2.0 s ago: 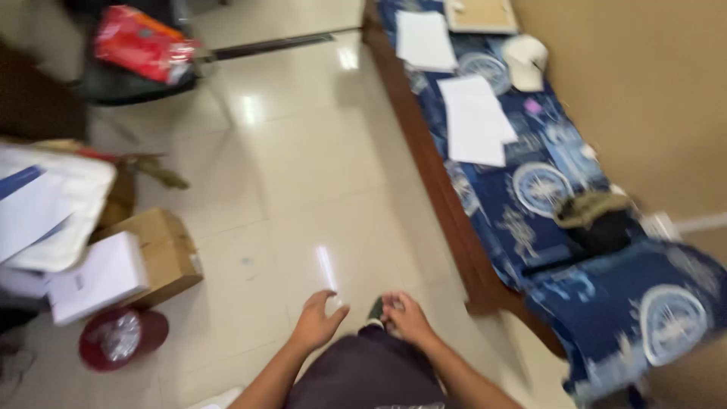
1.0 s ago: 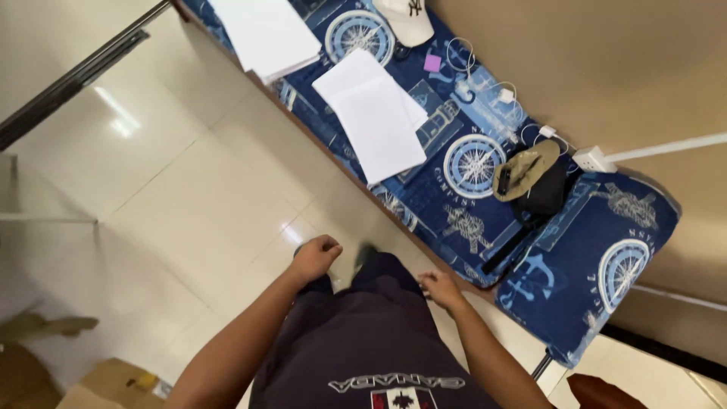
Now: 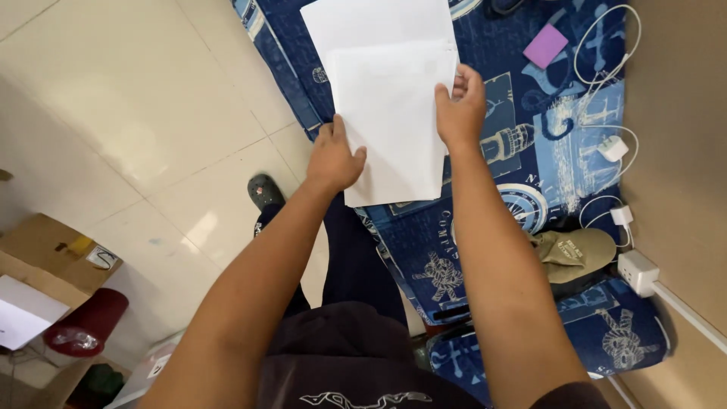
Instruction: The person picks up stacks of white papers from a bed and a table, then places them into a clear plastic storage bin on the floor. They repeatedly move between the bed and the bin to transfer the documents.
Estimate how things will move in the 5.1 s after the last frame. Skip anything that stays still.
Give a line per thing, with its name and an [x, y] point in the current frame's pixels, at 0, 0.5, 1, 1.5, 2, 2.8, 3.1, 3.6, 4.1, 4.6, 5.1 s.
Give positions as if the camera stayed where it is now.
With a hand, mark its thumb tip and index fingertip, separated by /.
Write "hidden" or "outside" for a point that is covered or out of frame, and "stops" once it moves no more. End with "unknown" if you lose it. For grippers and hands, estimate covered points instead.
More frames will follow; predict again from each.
first stack of white paper: [392, 123] [387, 123] [337, 198] [185, 333] [175, 357] [128, 408] [146, 391] [219, 349] stops
left hand: [363, 148]/[334, 115] [360, 153]/[330, 120] [277, 262]/[273, 224] outside outside outside outside outside outside outside outside
right hand: [439, 89]/[453, 71] [416, 115]/[425, 106] [333, 226]/[330, 196] outside outside outside outside outside outside outside outside

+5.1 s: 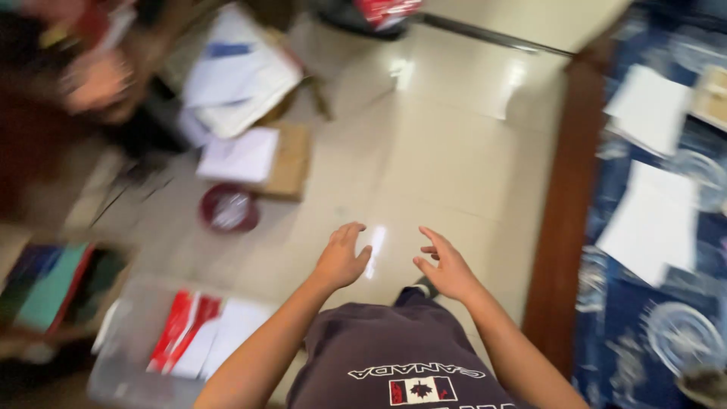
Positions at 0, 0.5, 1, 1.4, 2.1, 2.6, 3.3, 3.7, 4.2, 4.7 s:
second stack of white paper: [643, 244] [643, 244] [643, 244] [643, 244] [622, 226] [624, 213] [617, 119] [451, 150] [357, 197] [311, 250]
left hand: [368, 249]/[361, 228] [553, 227]/[552, 211] [627, 202]/[623, 198] [659, 177]/[654, 176] [645, 200]/[632, 196] [663, 186]/[654, 185] [660, 94]/[645, 97] [484, 154]/[474, 150] [372, 203]/[359, 202] [338, 261]/[335, 260]
right hand: [417, 260]/[422, 228] [581, 244]/[602, 218] [618, 257]/[638, 255] [634, 260]/[638, 263] [658, 240]/[669, 255] [673, 233]/[677, 240] [711, 90]/[692, 89] [533, 130]/[515, 129] [395, 160]/[379, 159] [332, 221]/[321, 226]

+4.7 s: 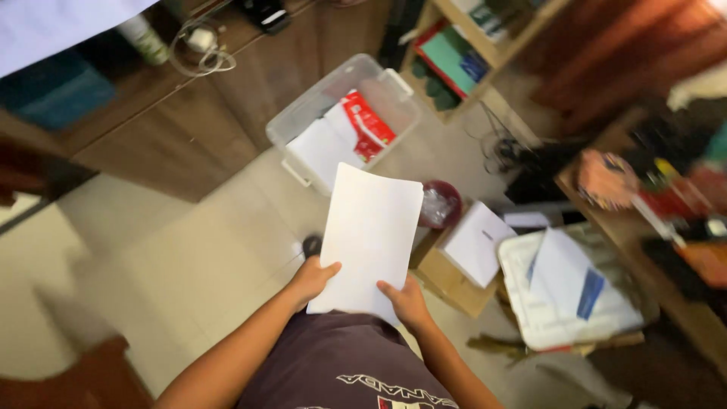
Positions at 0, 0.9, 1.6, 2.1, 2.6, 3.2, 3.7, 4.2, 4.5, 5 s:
second stack of white paper: [367, 243] [378, 184] [363, 128] stops
left hand: [340, 265]/[343, 262] [349, 159]/[346, 160] [363, 144]/[352, 150] [373, 173]/[366, 167] [345, 340]/[334, 345] outside outside outside outside outside
right hand: [379, 284]/[382, 269] [402, 150]/[403, 140] [423, 130]/[424, 124] [375, 156]/[362, 146] [343, 329]/[324, 331] outside outside outside outside outside

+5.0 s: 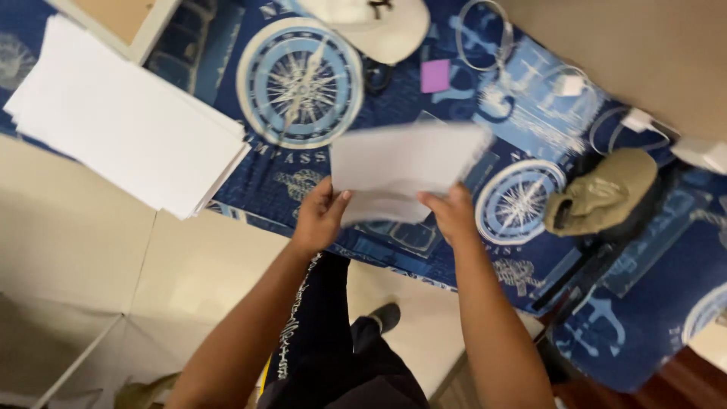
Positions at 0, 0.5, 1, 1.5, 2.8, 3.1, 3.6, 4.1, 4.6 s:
third stack of white paper: [403, 170] [415, 233] [420, 365] outside outside outside stops
left hand: [344, 192]/[349, 182] [403, 238]/[415, 219] [448, 395]/[451, 378] outside outside outside outside outside outside
right hand: [419, 194]/[425, 182] [454, 242]/[457, 229] outside outside outside outside outside outside outside

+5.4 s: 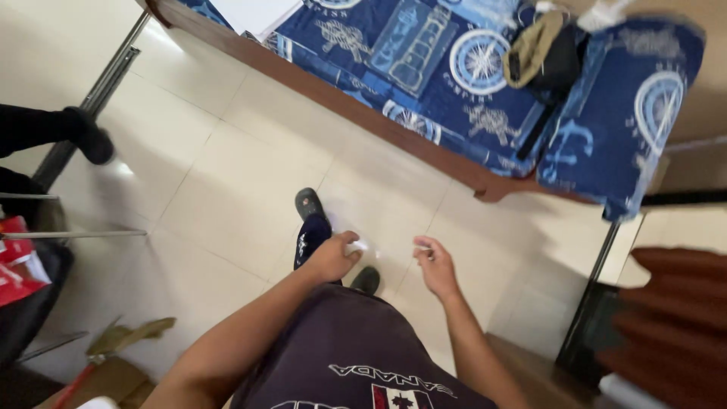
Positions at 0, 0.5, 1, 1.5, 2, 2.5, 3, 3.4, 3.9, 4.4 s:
thick uneven stack of white paper: [257, 11] [257, 11] [257, 11] [257, 11] [250, 1] [282, 1] outside [378, 38] [380, 26] [364, 82]
left hand: [360, 254]/[356, 237] [320, 134]/[317, 127] [294, 49]/[292, 53] [248, 5]/[249, 15] outside/[228, 4] outside outside [362, 2]/outside outside [371, 42]/[371, 59]
right hand: [417, 251]/[416, 240] [360, 140]/[359, 139] [358, 72]/[356, 75] outside outside outside outside [391, 16]/[393, 7] outside/[403, 8] [358, 60]/[366, 73]

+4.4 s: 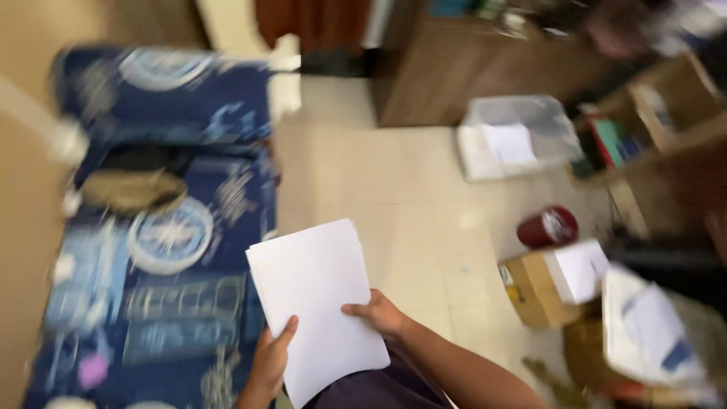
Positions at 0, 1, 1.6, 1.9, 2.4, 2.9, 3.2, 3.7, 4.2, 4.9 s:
thick uneven stack of white paper: [318, 309] [547, 245] [638, 247] [703, 262] outside outside outside outside outside outside
left hand: [294, 322]/[299, 315] [539, 224]/[530, 228] [640, 219]/[630, 227] [710, 237]/[701, 244] outside outside outside outside outside outside
right hand: [342, 310]/[336, 301] [568, 258]/[568, 256] [649, 253]/[655, 259] [721, 272]/outside outside outside outside outside outside outside

